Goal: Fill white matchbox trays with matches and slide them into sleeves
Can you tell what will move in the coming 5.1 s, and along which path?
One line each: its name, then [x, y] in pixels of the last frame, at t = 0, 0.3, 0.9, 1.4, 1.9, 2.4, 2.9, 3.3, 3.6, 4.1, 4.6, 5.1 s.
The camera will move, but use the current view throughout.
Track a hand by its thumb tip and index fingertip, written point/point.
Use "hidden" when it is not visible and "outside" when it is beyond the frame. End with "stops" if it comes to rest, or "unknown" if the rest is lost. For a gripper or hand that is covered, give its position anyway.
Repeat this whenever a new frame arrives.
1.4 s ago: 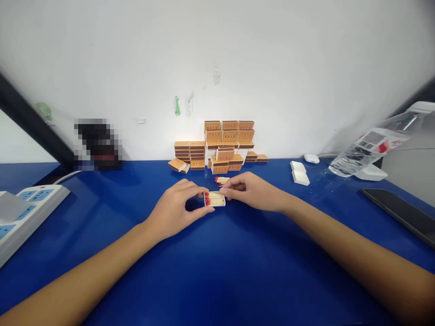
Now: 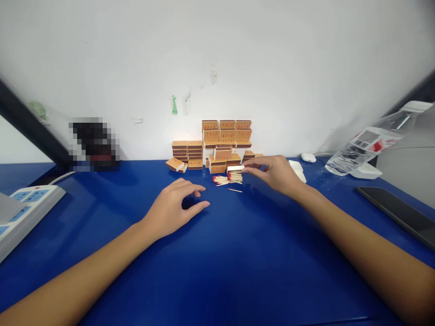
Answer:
white matchbox tray: [235, 168] [236, 166] [279, 162] [300, 168] stops
orange matchbox sleeve: [175, 164] [175, 164] [175, 164] [175, 164] [174, 164] [177, 166] [208, 183] [210, 184] [216, 190] [271, 152] [260, 154] [261, 154]
white matchbox tray: hidden hidden hidden hidden hidden hidden hidden [198, 185] [203, 191] [200, 189] [204, 188] [212, 195]
bunch of red-tipped matches: hidden hidden hidden hidden hidden hidden hidden [194, 186] [200, 191] [200, 189] [204, 188] [212, 195]
left hand: [208, 203]/[207, 191] [207, 203]/[206, 192] [205, 201]/[206, 191] [204, 200]/[206, 191] [182, 173]/[176, 159] [178, 171]/[174, 162] [208, 194]/[209, 176] [208, 197]/[205, 177] [211, 203]/[209, 181] [207, 199]/[204, 180] [205, 197]/[207, 180] [210, 206]/[213, 183]
right hand: [244, 169]/[242, 169] [245, 167]/[242, 167] [288, 158]/[292, 164] [306, 163]/[319, 174] [289, 154]/[294, 159] [279, 156]/[282, 161] [220, 186]/[217, 186] [222, 182]/[228, 192] [221, 187]/[227, 197] [272, 151]/[277, 155] [264, 155]/[269, 154] [230, 179]/[232, 188]

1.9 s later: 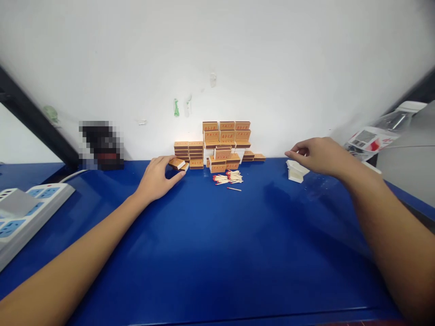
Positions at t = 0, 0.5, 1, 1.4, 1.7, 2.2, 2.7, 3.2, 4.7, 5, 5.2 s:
orange matchbox sleeve: [177, 163] [179, 165] [209, 180] [210, 181] [216, 187] [270, 152] [260, 154] stops
white matchbox tray: hidden hidden hidden [199, 182] [204, 187] [201, 185] [203, 185] [210, 192] [219, 166] [224, 162] [238, 154]
bunch of red-tipped matches: hidden hidden hidden [196, 184] [201, 189] [201, 186] [205, 186] [212, 193] [221, 183] stops
left hand: [184, 172]/[178, 158] [180, 170]/[176, 161] [208, 191]/[209, 174] [208, 194]/[206, 175] [212, 200]/[210, 179] [208, 196]/[205, 178] [205, 194]/[208, 178] [211, 203]/[213, 181] [205, 198]/[207, 192] [209, 202]/[213, 194] [212, 201]/[217, 194]
right hand: [288, 154]/[293, 158] [278, 155]/[282, 160] [220, 183]/[217, 183] [222, 179]/[227, 189] [220, 185]/[226, 195] [271, 151]/[277, 155] [264, 155]/[269, 154] [230, 177]/[232, 186] [231, 170]/[227, 167] [235, 166]/[231, 164] [247, 158]/[242, 156]

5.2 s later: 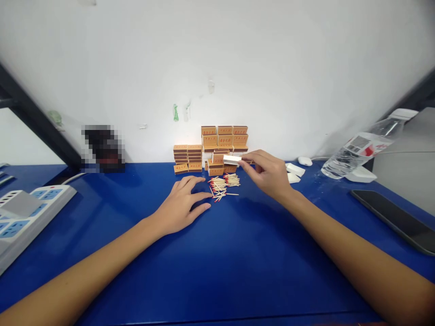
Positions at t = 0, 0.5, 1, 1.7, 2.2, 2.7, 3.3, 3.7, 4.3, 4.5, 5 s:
white matchbox tray: [232, 159] [259, 145] [288, 169] [292, 176] stops
orange matchbox sleeve: [181, 168] [181, 168] [181, 168] [180, 168] [214, 184] [216, 192] [253, 159] [249, 153] stops
white matchbox tray: hidden hidden hidden hidden hidden [211, 194] [206, 184] [210, 189] [219, 195] [226, 176] [229, 170]
bunch of red-tipped matches: hidden hidden hidden hidden hidden [204, 196] [206, 183] [210, 189] [219, 195] [226, 177] [228, 180]
left hand: [208, 204]/[214, 197] [219, 196]/[223, 191] [224, 188]/[225, 176] [184, 171]/[179, 166] [217, 193]/[214, 181] [223, 202]/[220, 184] [206, 193]/[203, 178] [209, 200]/[208, 181] [215, 204]/[214, 184] [211, 200]/[210, 182] [205, 194]/[205, 180]
right hand: [243, 162]/[238, 160] [266, 149]/[263, 150] [292, 162]/[300, 169] [285, 164]/[290, 168] [225, 183]/[222, 188] [222, 189]/[226, 183] [255, 158]/[263, 154] [249, 150]/[255, 152] [219, 189]/[219, 196] [227, 173]/[229, 180] [233, 173]/[233, 172]

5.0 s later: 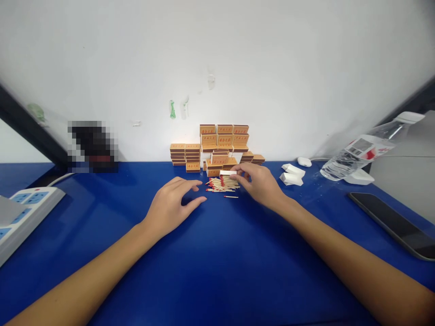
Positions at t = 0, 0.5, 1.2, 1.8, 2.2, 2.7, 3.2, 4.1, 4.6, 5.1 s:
white matchbox tray: [228, 172] [236, 166] [297, 173] stops
orange matchbox sleeve: [192, 167] [192, 167] [192, 167] [193, 167] [209, 191] [224, 199] [270, 163] [268, 156] [267, 153] [260, 169]
white matchbox tray: hidden hidden hidden hidden hidden [212, 205] [205, 194] [209, 200] stops
bunch of red-tipped matches: hidden hidden hidden hidden hidden [208, 206] [205, 194] [209, 200] stops
left hand: [204, 199]/[204, 183] [194, 191]/[194, 179] [191, 187]/[191, 180] [198, 173]/[191, 169] [211, 199]/[208, 186] [223, 212]/[225, 192] [210, 202]/[208, 185] [213, 206]/[213, 190] stops
right hand: [233, 175]/[232, 174] [243, 169]/[240, 163] [304, 163]/[308, 169] [294, 157]/[295, 161] [242, 178]/[234, 176] [227, 197]/[226, 189] [269, 151]/[271, 151] [271, 155]/[271, 155] [273, 148]/[269, 149] [258, 161]/[267, 163]

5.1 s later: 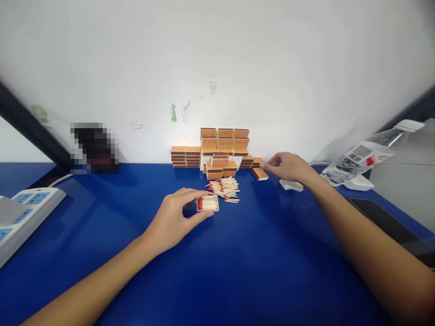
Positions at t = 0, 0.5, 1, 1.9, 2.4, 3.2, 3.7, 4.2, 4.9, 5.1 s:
orange matchbox sleeve: [260, 173] [266, 157] [258, 157] stops
white matchbox tray: [208, 204] [209, 206] [207, 204] [207, 202] [212, 208] [244, 176] [245, 177] [247, 174] [271, 178] [271, 178]
bunch of red-tipped matches: [208, 204] [209, 206] [207, 204] [207, 202] [212, 208] [244, 183] stops
left hand: [211, 212]/[211, 195] [212, 214]/[213, 196] [210, 211]/[210, 195] [209, 211]/[209, 192] [214, 217]/[213, 195] [192, 189]/[191, 182] [191, 189]/[191, 182] [190, 188]/[190, 182] [190, 189]/[191, 183] [187, 186]/[187, 181]
right hand: [259, 165]/[268, 167] [269, 162]/[271, 157] [267, 160]/[262, 156] [257, 163]/[264, 158] [218, 195]/[225, 210] [248, 178]/[249, 183] [251, 179]/[248, 178] [253, 177]/[249, 176] [279, 173]/[280, 177] [267, 179]/[267, 174]

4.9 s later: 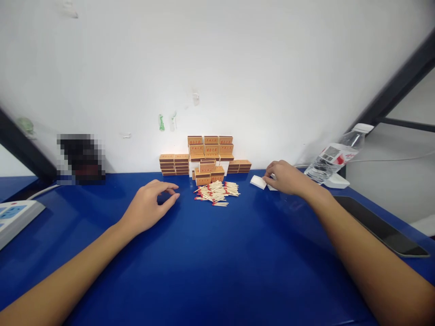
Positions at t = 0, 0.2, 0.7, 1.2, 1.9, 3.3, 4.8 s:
orange matchbox: [167, 157] [167, 157] [167, 157] [166, 159] [164, 159] [160, 173] [194, 212]
small stack of orange matchboxes: [167, 164] [167, 164] [167, 164] [167, 166] [166, 167] [163, 183] hidden
left hand: [178, 195]/[179, 189] [175, 192]/[175, 187] [171, 168]/[162, 159] [171, 166]/[158, 160] [173, 165]/[160, 162] [165, 194]/[151, 183] [208, 221]/[204, 207]
right hand: [265, 177]/[266, 181] [254, 183]/[254, 178] [258, 178]/[259, 176] [258, 176]/[259, 176] [256, 178]/[258, 178] [257, 178]/[258, 178] [201, 213]/[200, 215]

